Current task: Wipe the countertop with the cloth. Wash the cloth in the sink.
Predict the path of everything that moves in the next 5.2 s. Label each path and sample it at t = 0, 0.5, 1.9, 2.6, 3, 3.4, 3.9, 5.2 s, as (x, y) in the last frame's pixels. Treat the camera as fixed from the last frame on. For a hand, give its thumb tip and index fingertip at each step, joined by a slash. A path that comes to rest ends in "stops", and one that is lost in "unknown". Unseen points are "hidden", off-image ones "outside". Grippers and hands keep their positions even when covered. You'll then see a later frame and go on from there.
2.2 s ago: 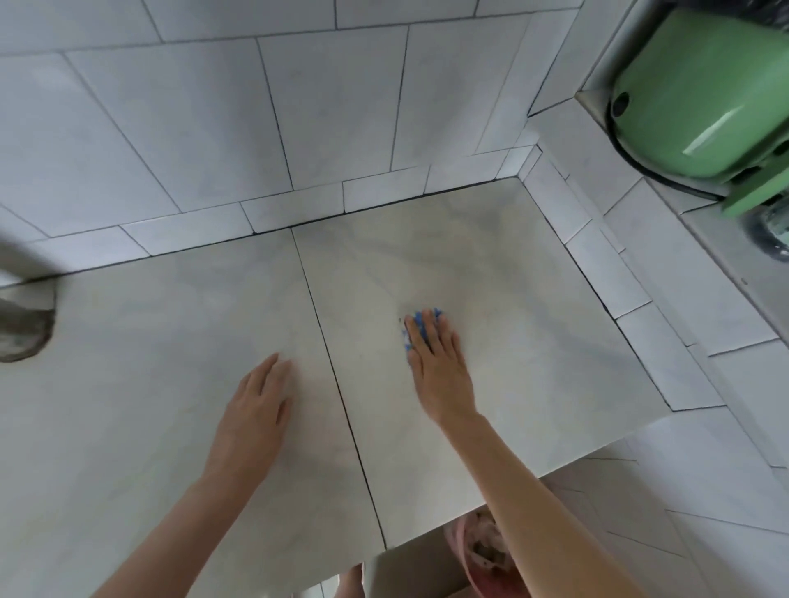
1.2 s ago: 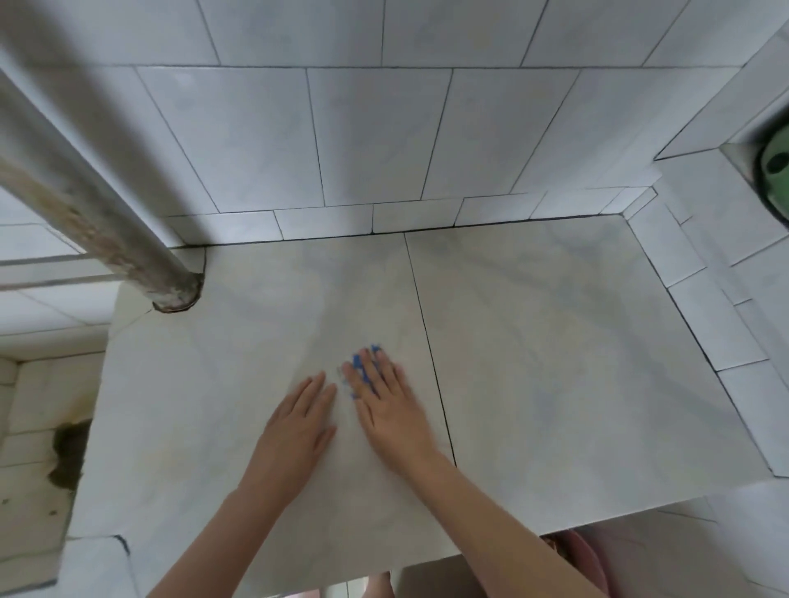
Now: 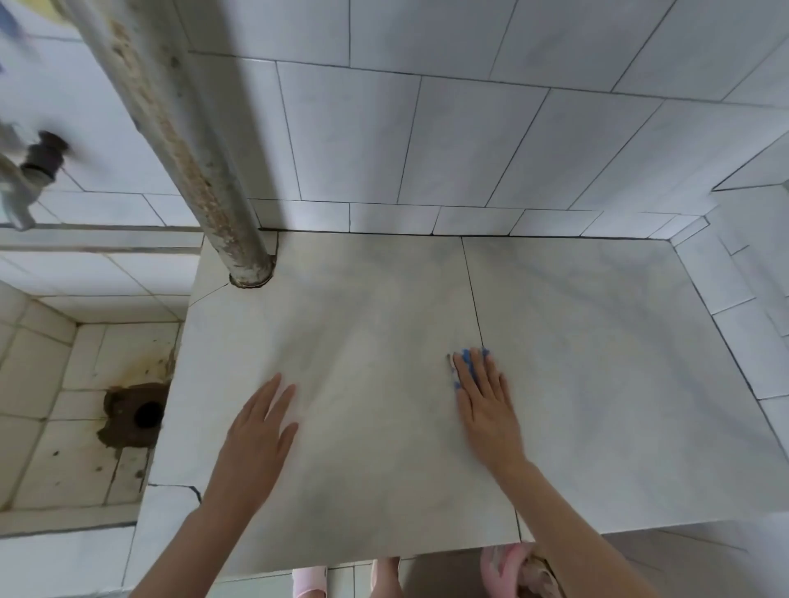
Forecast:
blue and white zigzag cloth: (467, 366) (293, 386) (410, 411) (289, 467) (168, 523) (26, 547) outside outside
left hand: (301, 414)/(290, 388) (225, 450)/(215, 408) (166, 475)/(155, 434) (116, 523)/(104, 475) outside outside outside outside
right hand: (461, 384)/(462, 352) (288, 417)/(275, 385) (396, 438)/(403, 396) (280, 497)/(279, 459) (151, 563)/(155, 514) outside outside outside

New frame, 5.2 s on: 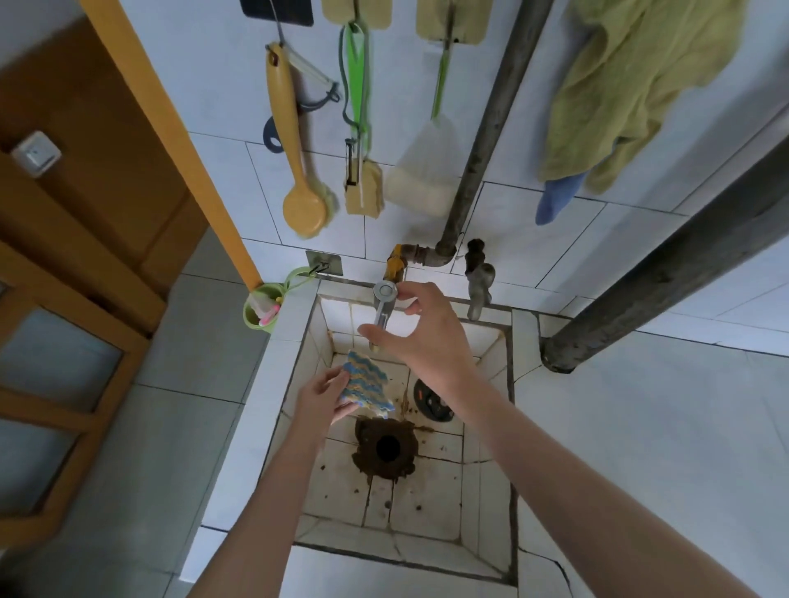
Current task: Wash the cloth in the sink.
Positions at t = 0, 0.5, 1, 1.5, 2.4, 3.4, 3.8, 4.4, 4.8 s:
blue and white zigzag cloth: (366, 383) (371, 370) (371, 372) (377, 379) (385, 371) (379, 377) (392, 384) (391, 373) (390, 367)
left hand: (347, 374)/(352, 370) (352, 360)/(359, 355) (351, 361)/(361, 355) (355, 367)/(365, 361) (360, 367)/(366, 356) (355, 381)/(360, 366) (372, 385)/(375, 370) (369, 374)/(372, 359) (364, 361)/(371, 355)
right hand: (363, 326)/(391, 287) (383, 332)/(385, 288) (392, 318)/(394, 285) (393, 370)/(390, 368) (403, 357)/(404, 353) (394, 364)/(393, 360) (415, 374)/(413, 371) (410, 361)/(408, 358) (407, 356)/(406, 352)

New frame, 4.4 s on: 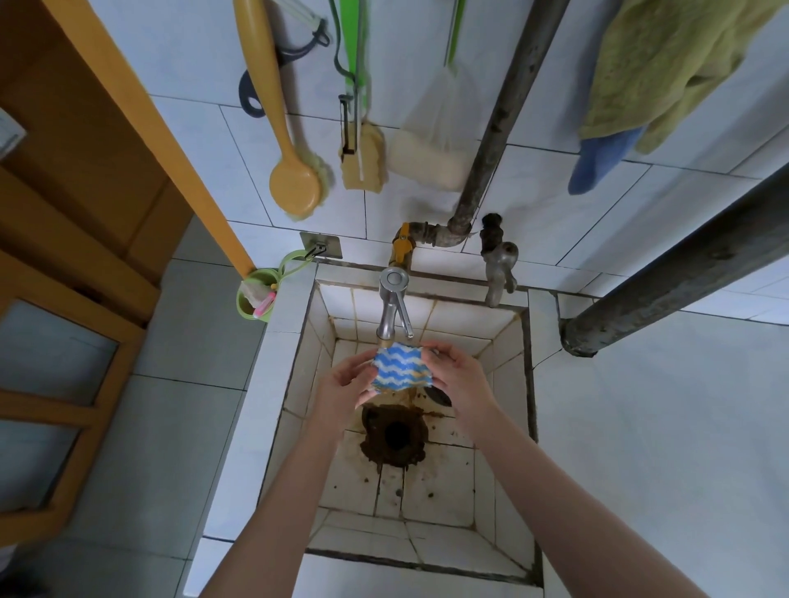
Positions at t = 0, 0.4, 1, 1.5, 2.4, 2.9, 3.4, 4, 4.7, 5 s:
blue and white zigzag cloth: (401, 367) (399, 360) (409, 352) (381, 355) (370, 349) (397, 346) (399, 350) (382, 371) (382, 377) (383, 367)
left hand: (376, 370)/(380, 352) (371, 355)/(378, 349) (379, 354)/(381, 344) (357, 354)/(361, 340) (346, 345)/(352, 332) (369, 344)/(373, 331) (370, 346)/(375, 334) (377, 363)/(373, 365) (371, 371)/(371, 368) (338, 359)/(345, 360)
right hand: (421, 353)/(418, 349) (417, 347)/(416, 343) (431, 340)/(429, 333) (399, 341)/(398, 334) (389, 345)/(390, 332) (412, 341)/(413, 318) (414, 345)/(415, 321) (382, 375)/(380, 356) (391, 369)/(387, 366) (422, 346)/(415, 348)

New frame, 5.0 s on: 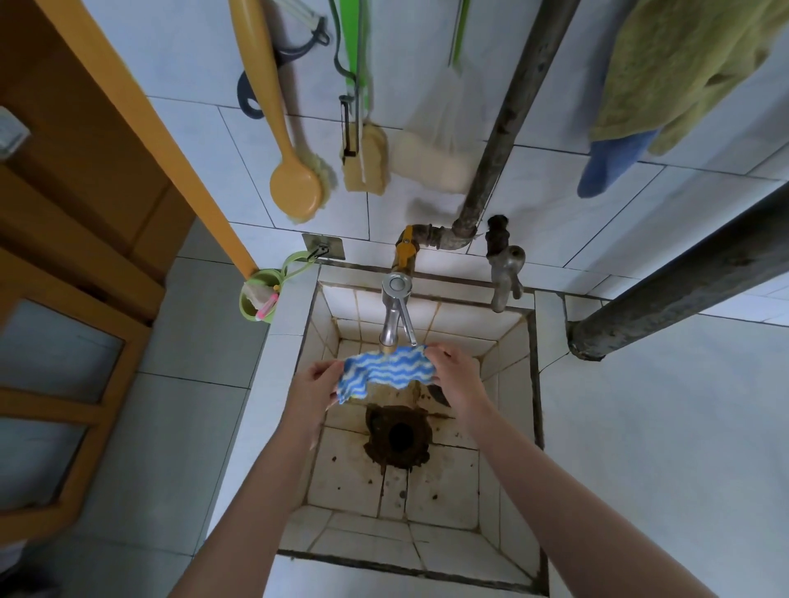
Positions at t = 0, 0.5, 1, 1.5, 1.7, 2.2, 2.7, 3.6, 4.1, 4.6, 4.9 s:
blue and white zigzag cloth: (386, 371) (387, 376) (378, 384) (380, 381) (377, 386) (383, 382) (382, 381) (373, 369) (377, 373) (378, 376) (373, 371)
left hand: (341, 363)/(347, 364) (357, 369)/(361, 365) (361, 374)/(367, 374) (362, 372)/(372, 360) (358, 374)/(370, 361) (366, 377)/(372, 364) (369, 378)/(377, 361) (360, 370)/(374, 350) (354, 371)/(366, 354) (357, 372)/(369, 354) (361, 371)/(369, 353)
right hand: (426, 350)/(418, 352) (414, 351)/(413, 346) (387, 359)/(387, 362) (399, 348)/(396, 341) (384, 358)/(364, 365) (406, 348)/(393, 358) (401, 347)/(388, 359) (383, 353)/(372, 359) (362, 360)/(373, 354) (392, 340)/(380, 354) (373, 358)/(361, 354)

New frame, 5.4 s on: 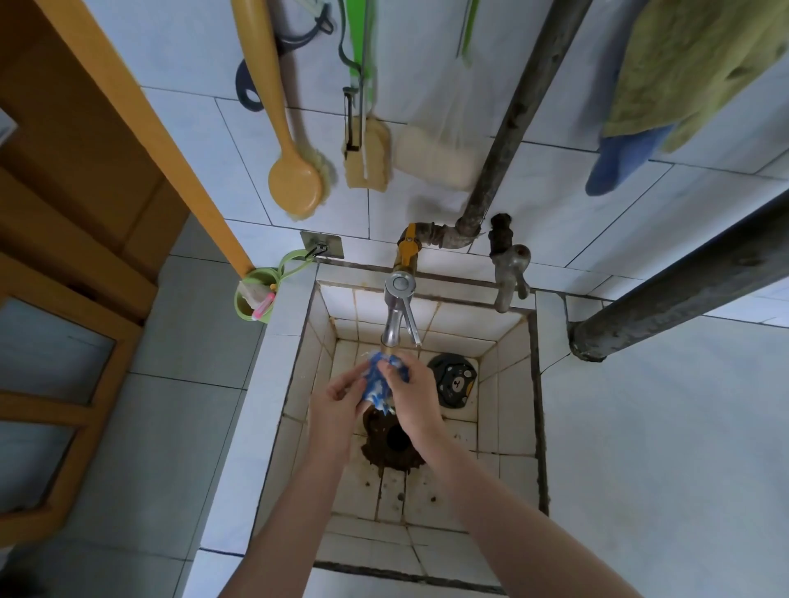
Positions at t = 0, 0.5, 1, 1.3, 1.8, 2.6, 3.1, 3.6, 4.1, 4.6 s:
blue and white zigzag cloth: (383, 381) (383, 385) (371, 374) (385, 381) (378, 378) (385, 384) (394, 375) (393, 377) (400, 387) (396, 388)
left hand: (363, 379)/(369, 361) (369, 386)/(379, 366) (344, 375)/(347, 358) (369, 380)/(375, 363) (364, 376)/(369, 358) (369, 385)/(376, 366) (376, 378)/(385, 360) (385, 366)/(373, 344) (392, 363)/(389, 356) (382, 373)/(381, 360)
right hand: (381, 359)/(377, 358) (385, 357)/(375, 360) (375, 372)/(374, 361) (367, 369)/(379, 343) (382, 359)/(367, 357) (392, 355)/(379, 362) (396, 356)/(391, 349) (392, 361)/(394, 354) (408, 368)/(409, 369) (401, 367)/(402, 366)

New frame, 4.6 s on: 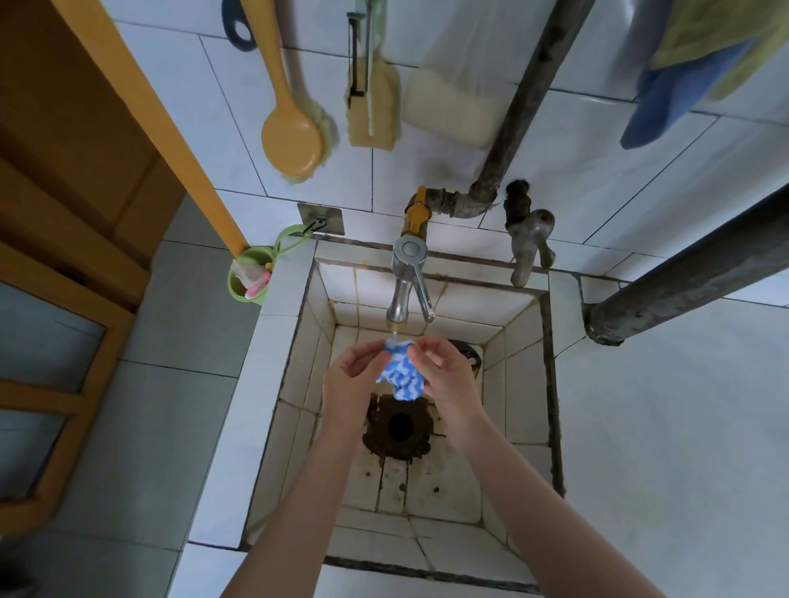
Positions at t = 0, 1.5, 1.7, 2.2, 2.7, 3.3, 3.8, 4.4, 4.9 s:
blue and white zigzag cloth: (402, 371) (395, 360) (385, 359) (394, 361) (400, 349) (386, 354) (391, 353) (390, 353) (397, 350)
right hand: (406, 348)/(408, 347) (407, 328)/(397, 334) (382, 352)/(373, 339) (408, 330)/(404, 332) (401, 331)/(400, 322) (398, 333)/(382, 339) (390, 337)/(379, 346) (391, 338)/(381, 340) (382, 343)/(376, 340)

